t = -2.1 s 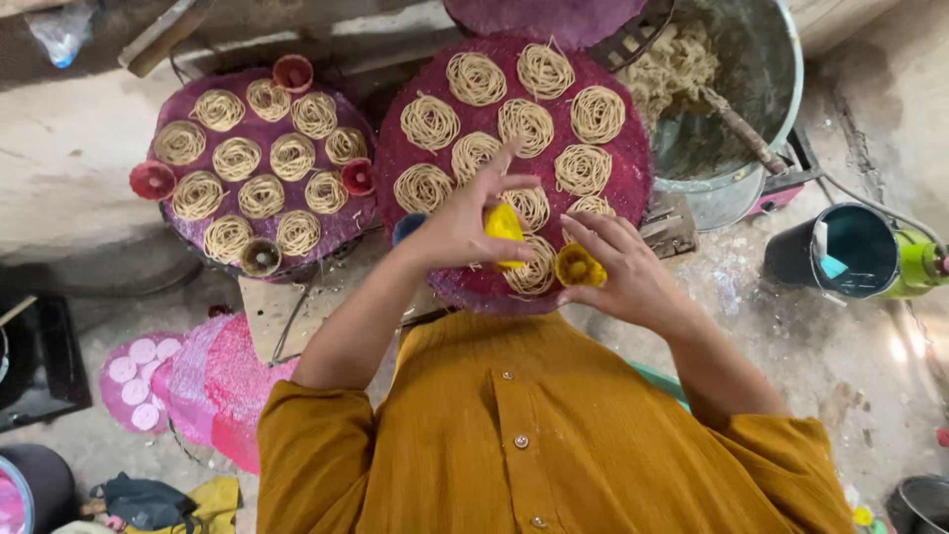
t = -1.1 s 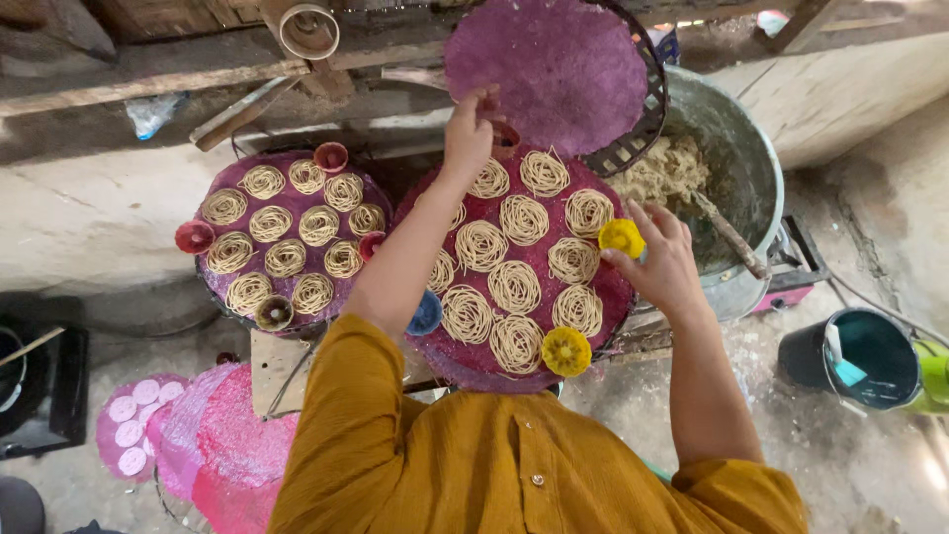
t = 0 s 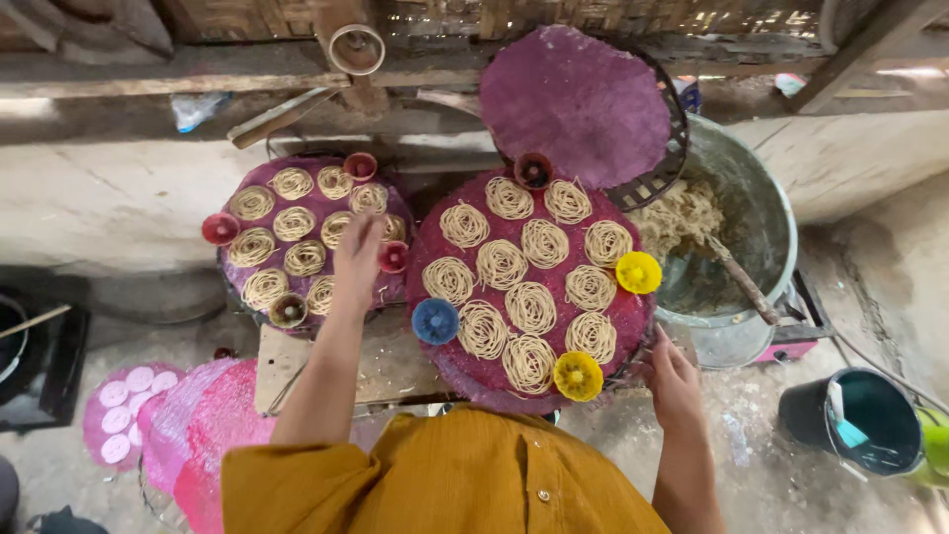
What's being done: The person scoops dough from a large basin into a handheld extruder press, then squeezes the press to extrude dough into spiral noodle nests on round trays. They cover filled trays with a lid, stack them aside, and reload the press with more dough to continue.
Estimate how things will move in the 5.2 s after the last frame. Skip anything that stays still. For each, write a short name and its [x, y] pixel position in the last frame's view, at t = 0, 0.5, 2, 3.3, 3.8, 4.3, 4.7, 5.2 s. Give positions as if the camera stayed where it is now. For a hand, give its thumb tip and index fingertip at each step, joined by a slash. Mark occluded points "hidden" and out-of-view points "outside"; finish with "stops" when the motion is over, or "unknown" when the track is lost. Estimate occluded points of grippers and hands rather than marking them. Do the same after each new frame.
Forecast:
dark red tray of noodle nests: [528, 289] [537, 273] [311, 239] [298, 237] stops
bright yellow plastic cup: [638, 273] [649, 246] [375, 184] [368, 177] stops
dark yellow plastic cup: [578, 375] [596, 355] [376, 272] [362, 268] stops
reddish brown plastic cup: [532, 171] [534, 160] [269, 162] [259, 160] stops
round purple mat: [575, 104] [575, 104] [575, 104] [572, 92] [475, 164] [456, 253] [458, 252] [498, 264]
dark woven bamboo tray: [608, 125] [608, 125] [608, 125] [590, 113] [504, 192] [492, 266] stops
left hand: [378, 222]/[376, 204] [423, 279]/[424, 263] [250, 282]/[244, 269] [450, 341]/[429, 323] [421, 276]/[413, 258] [357, 306]/[344, 296] [365, 309]/[360, 304] [452, 347]/[392, 324]
right hand: [662, 341]/[656, 322] [713, 294]/[680, 289] [377, 193]/[420, 201] [640, 154]/[640, 146] [603, 249]/[594, 232] [612, 269]/[629, 245] [546, 237]/[555, 203] [565, 202]/[587, 158]

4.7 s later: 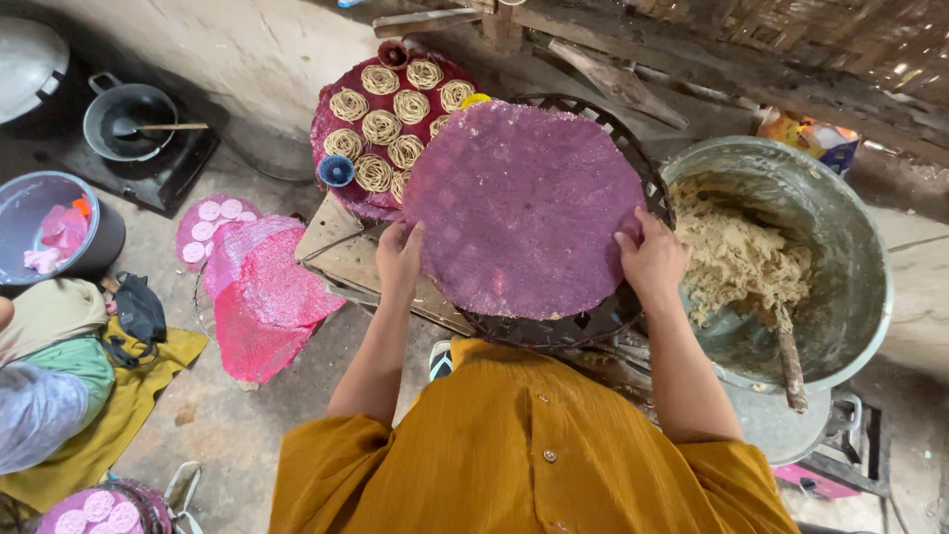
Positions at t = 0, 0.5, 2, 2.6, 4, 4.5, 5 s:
round purple mat: [523, 209] [553, 233] [547, 232] [588, 125] [540, 219] stops
left hand: [420, 222]/[419, 218] [477, 288]/[434, 241] [520, 303]/[508, 258] [508, 286]/[484, 236] [523, 325]/[547, 300] [516, 335]/[548, 301] [515, 332]/[542, 298]
right hand: [615, 235]/[641, 206] [650, 208]/[696, 173] [569, 140]/[586, 123] [698, 32]/[706, 28] [489, 257]/[467, 210] [519, 273]/[493, 232] [546, 192]/[541, 147]

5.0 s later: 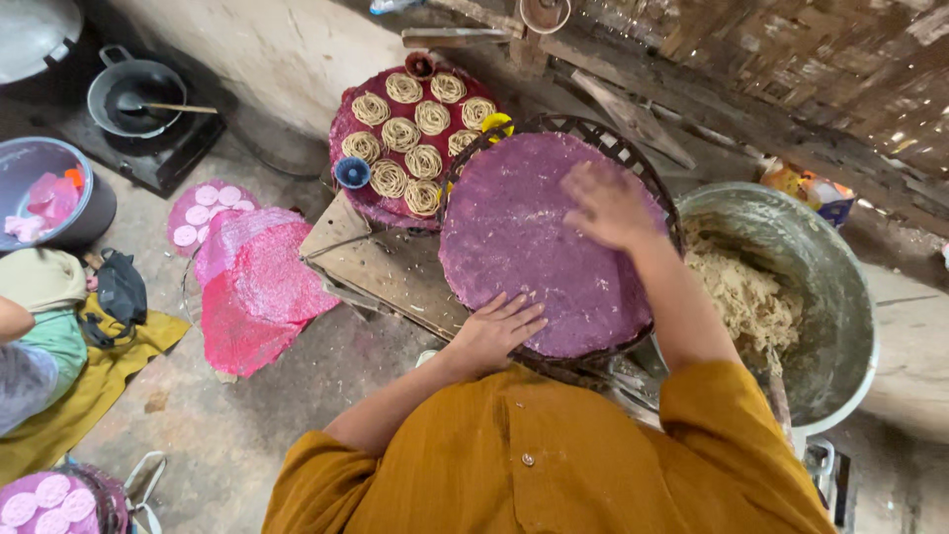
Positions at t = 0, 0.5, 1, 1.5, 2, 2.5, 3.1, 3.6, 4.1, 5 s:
press barrel with handles: hidden hidden hidden [587, 380] [596, 392] [678, 446] [679, 270] [736, 279] [714, 265] [778, 307]
wooden press plunger: hidden hidden hidden [585, 397] [601, 410] [701, 443] [707, 249] [811, 265] [758, 248] [844, 302]
left hand: [514, 351]/[544, 320] [510, 345]/[542, 319] [524, 371]/[545, 321] [546, 334]/[540, 278] [533, 319]/[530, 257] [542, 316]/[536, 257] [673, 289]/[655, 277] [704, 289]/[709, 278] [679, 280]/[679, 271] [736, 319]/[743, 309]
right hand: [558, 217]/[557, 172] [575, 156]/[617, 111] [612, 184]/[638, 154] [611, 422]/[631, 372] [635, 445]/[650, 408] [771, 521]/[763, 479] [730, 321]/[694, 325] [773, 332]/[800, 291] [821, 361]/[819, 348] [795, 374]/[804, 367]

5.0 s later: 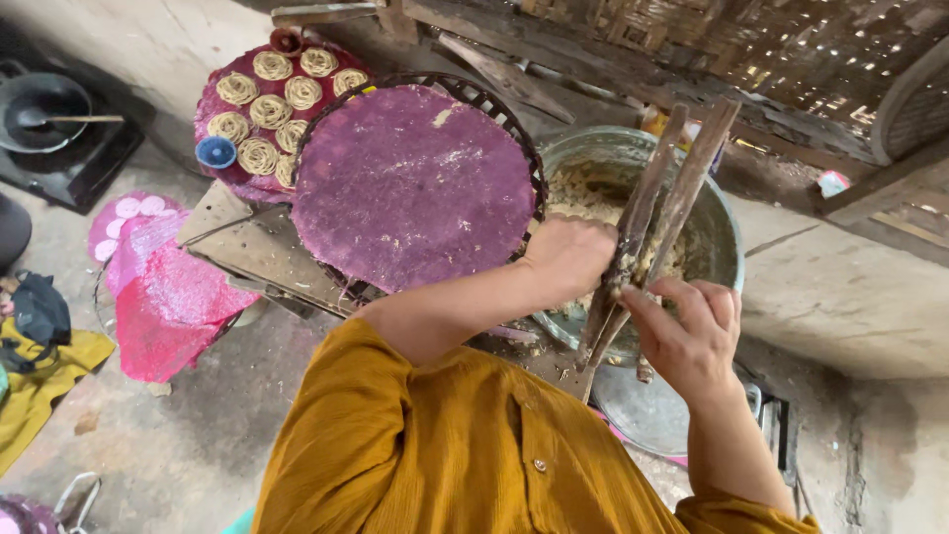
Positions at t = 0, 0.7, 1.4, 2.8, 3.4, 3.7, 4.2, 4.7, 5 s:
press barrel with handles: [629, 240] [693, 298] [584, 258] [431, 200] [416, 224] [405, 241] [406, 221] [579, 233] [604, 257]
wooden press plunger: [670, 223] [742, 297] [792, 265] [576, 207] [567, 225] [561, 239] [512, 280] [604, 280] [566, 289]
wooden-handled dough spatula: [645, 365] [645, 365] [645, 365] [712, 275] [679, 293] [663, 301] [639, 313] [696, 257] [827, 215]
left hand: [594, 258]/[599, 246] [664, 297]/[674, 291] [579, 271]/[580, 234] [494, 220]/[487, 182] [482, 245]/[474, 205] [476, 256]/[469, 221] [468, 254]/[465, 223] [569, 239]/[564, 225] [597, 257]/[586, 242]
right hand: [631, 298]/[633, 289] [725, 289]/[771, 250] [912, 271]/[906, 269] [641, 259]/[641, 247] [598, 284]/[597, 269] [571, 292]/[572, 280] [636, 326]/[631, 308] [695, 272]/[693, 240] [752, 239]/[741, 206]

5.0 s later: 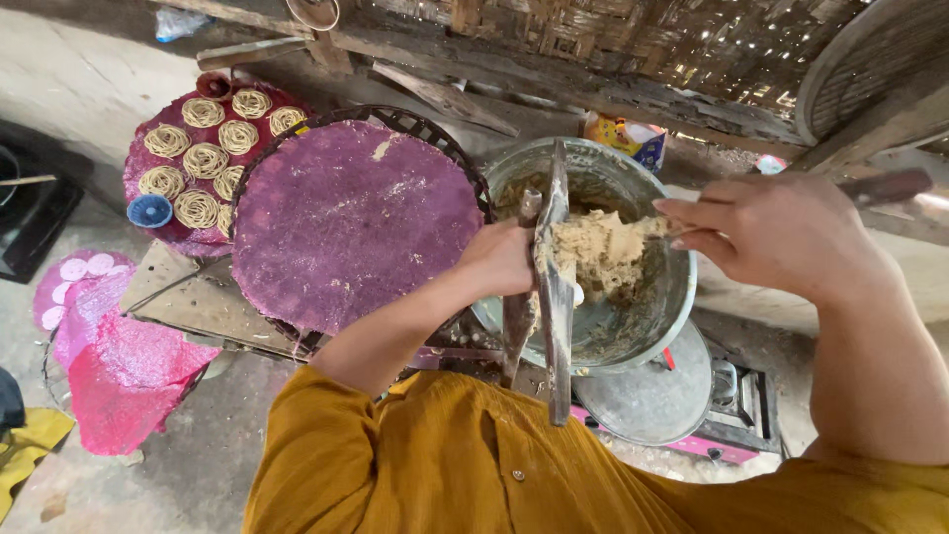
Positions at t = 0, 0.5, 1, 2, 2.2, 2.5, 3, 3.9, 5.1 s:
press barrel with handles: [553, 267] [525, 244] [546, 263] [519, 244] [531, 232] [535, 239] [525, 222] [434, 204] [468, 254]
wooden press plunger: [520, 304] [545, 294] [554, 309] [544, 290] [569, 285] [565, 286] [554, 283] [534, 302] [497, 249]
wooden-handled dough spatula: [741, 212] [724, 228] [700, 215] [700, 243] [622, 235] [622, 282] [619, 266] [628, 336] [628, 336]
left hand: [546, 269]/[534, 254] [522, 253]/[512, 238] [535, 263]/[528, 244] [515, 245]/[508, 230] [527, 245]/[518, 214] [519, 242]/[516, 224] [527, 217]/[516, 206] [461, 253]/[480, 213] [475, 283]/[469, 253]
right hand: [682, 239]/[668, 207] [680, 236]/[683, 223] [619, 249]/[611, 241] [667, 246]/[677, 235] [631, 248]/[631, 244] [620, 287]/[629, 275] [620, 272]/[631, 263] [595, 294]/[514, 294] [478, 327]/[519, 236]

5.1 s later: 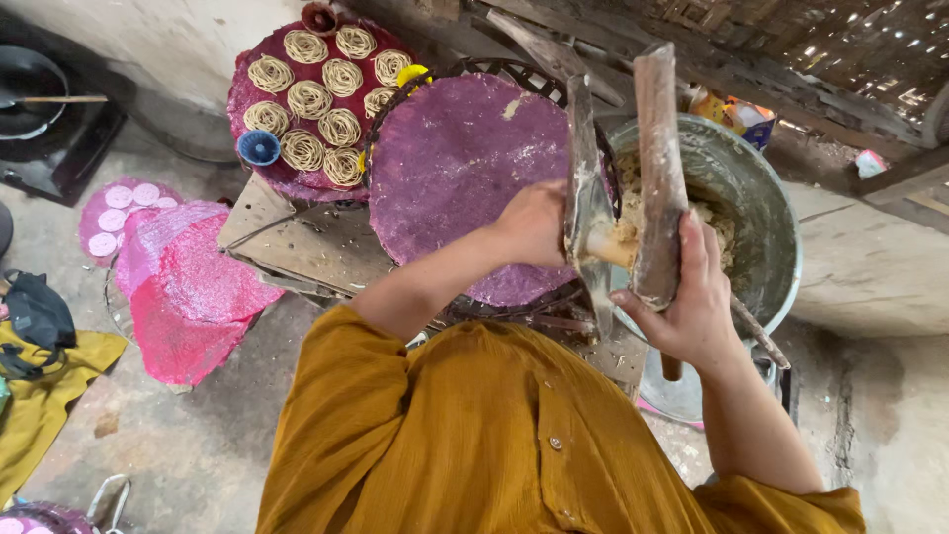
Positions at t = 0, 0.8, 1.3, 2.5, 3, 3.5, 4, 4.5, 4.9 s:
press barrel with handles: [584, 223] [576, 302] [569, 259] [568, 287] [555, 250] [512, 239] [493, 228] [482, 245] [544, 217]
wooden press plunger: [655, 223] [701, 263] [620, 234] [619, 288] [602, 239] [551, 227] [535, 223] [534, 255] [586, 194]
left hand: [591, 252]/[583, 221] [526, 216]/[617, 65] [506, 81]/[547, 98] [505, 134]/[533, 160] [476, 58]/[548, 51] [393, 86]/[447, 61] [359, 77]/[425, 46] [378, 117]/[434, 99] [427, 36]/[483, 33]
right hand: [616, 298]/[690, 212] [763, 379]/[623, 305] [671, 324]/[616, 295] [675, 386]/[648, 362] [665, 336]/[625, 316] [625, 304]/[601, 298] [614, 308]/[597, 281] [608, 325]/[590, 306] [667, 259]/[618, 273]

